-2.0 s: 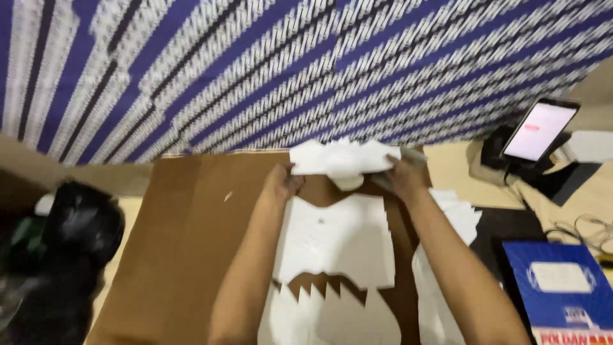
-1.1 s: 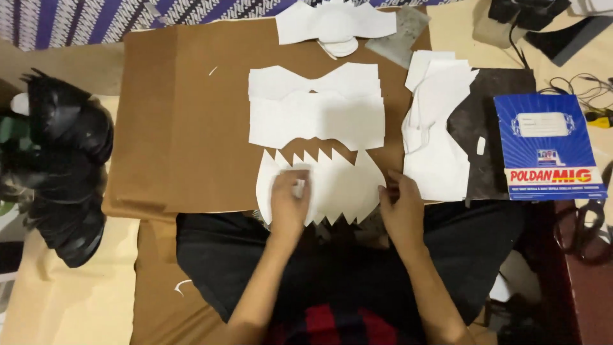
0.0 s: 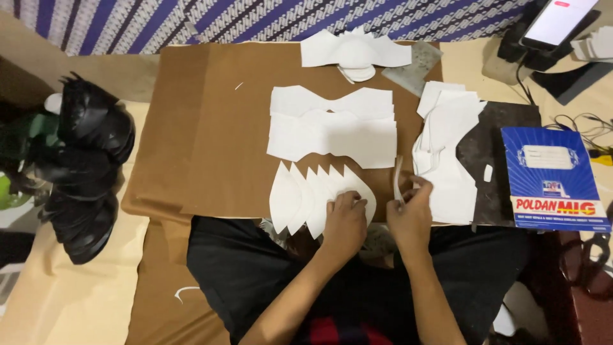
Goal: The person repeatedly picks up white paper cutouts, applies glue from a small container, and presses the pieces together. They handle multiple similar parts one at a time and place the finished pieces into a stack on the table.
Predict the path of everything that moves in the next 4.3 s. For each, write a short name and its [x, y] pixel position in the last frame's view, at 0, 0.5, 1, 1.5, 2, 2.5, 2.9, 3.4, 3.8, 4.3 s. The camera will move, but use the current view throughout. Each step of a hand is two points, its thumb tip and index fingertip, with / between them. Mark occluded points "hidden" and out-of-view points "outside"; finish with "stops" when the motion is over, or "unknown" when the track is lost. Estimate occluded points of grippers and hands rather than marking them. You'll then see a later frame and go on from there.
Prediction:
leaf-shaped white paper cutout: [397, 182] [405, 189] [387, 206] [399, 207] [397, 204] [410, 189] [356, 114] [318, 88] [333, 79] outside
bow-shaped white paper cutout: [331, 121] [331, 121] [331, 121] [331, 121] [337, 120] [341, 107] [327, 111] [330, 109] [337, 106] [399, 8]
left hand: [361, 212]/[363, 203] [369, 204]/[359, 191] [381, 189]/[385, 187] [300, 110]/[283, 102] [283, 104]/[284, 99] [304, 57]/[304, 62] [290, 79]/[284, 80] [289, 96]/[299, 81] [297, 94]/[301, 82] [360, 97]/[340, 51]
right hand: [398, 206]/[414, 182] [414, 200]/[443, 176] [382, 227]/[404, 192] [397, 202]/[398, 194] [400, 201]/[401, 194] [411, 188]/[407, 186] [347, 112]/[360, 102] [319, 87]/[318, 80] [332, 75]/[331, 70] outside

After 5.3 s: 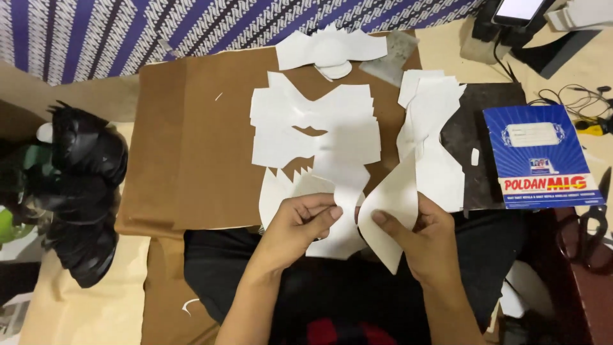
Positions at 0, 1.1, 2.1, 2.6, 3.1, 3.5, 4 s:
leaf-shaped white paper cutout: [390, 213] [395, 231] [390, 240] [380, 253] [375, 254] [366, 252] [358, 252]
bow-shaped white paper cutout: [343, 196] [348, 216] [351, 220] [352, 224] [352, 226] [356, 221] [357, 218]
left hand: [341, 210]/[347, 214] [345, 230]/[360, 235] [354, 239]/[362, 224] [351, 248]/[346, 230] [349, 253]/[345, 235] [354, 247]/[352, 238] [364, 252]/[359, 236]
right hand: [376, 214]/[381, 196] [377, 236]/[388, 217] [369, 245]/[380, 225] [368, 249]/[364, 246] [366, 252]/[370, 258] [366, 253]/[364, 249] [368, 250]/[366, 242]

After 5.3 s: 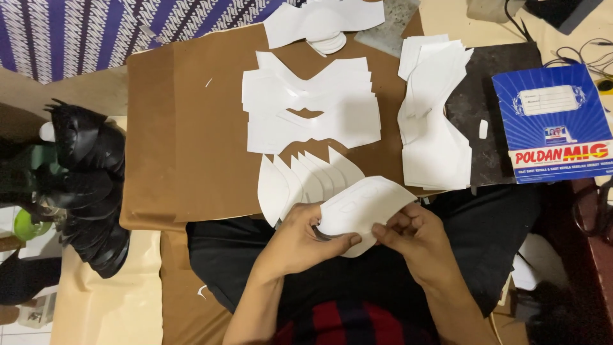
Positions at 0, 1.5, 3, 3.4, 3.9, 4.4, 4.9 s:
bow-shaped white paper cutout: [358, 211] [368, 203] [353, 204] [340, 198] [346, 200] [352, 196] [364, 195]
left hand: [357, 238]/[342, 237] [353, 202]/[342, 219] [361, 206]/[330, 175] [343, 194]/[318, 176] [343, 192]/[338, 188] [348, 208]/[343, 209] [350, 217]/[345, 221]
right hand: [374, 229]/[378, 218] [365, 203]/[372, 167] [373, 210]/[385, 173] [371, 212]/[390, 169] [355, 209]/[364, 213] [342, 235]/[351, 186] [348, 210]/[351, 186]

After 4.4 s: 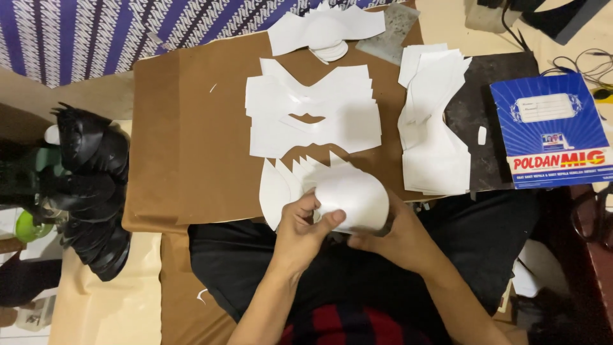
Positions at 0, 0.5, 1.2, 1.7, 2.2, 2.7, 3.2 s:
bow-shaped white paper cutout: [351, 199] [363, 198] [358, 195] [368, 197] [359, 187] [363, 203] [340, 202]
left hand: [347, 210]/[342, 211] [349, 220]/[344, 223] [347, 229]/[342, 236] [353, 225]/[347, 229] [351, 216]/[344, 223] [364, 211]/[357, 215] [351, 205]/[342, 200]
right hand: [341, 237]/[351, 190] [347, 213]/[351, 189] [373, 211]/[372, 196] [392, 172]/[407, 160] [359, 183]/[367, 185] [346, 194]/[359, 188] [349, 214]/[354, 212]

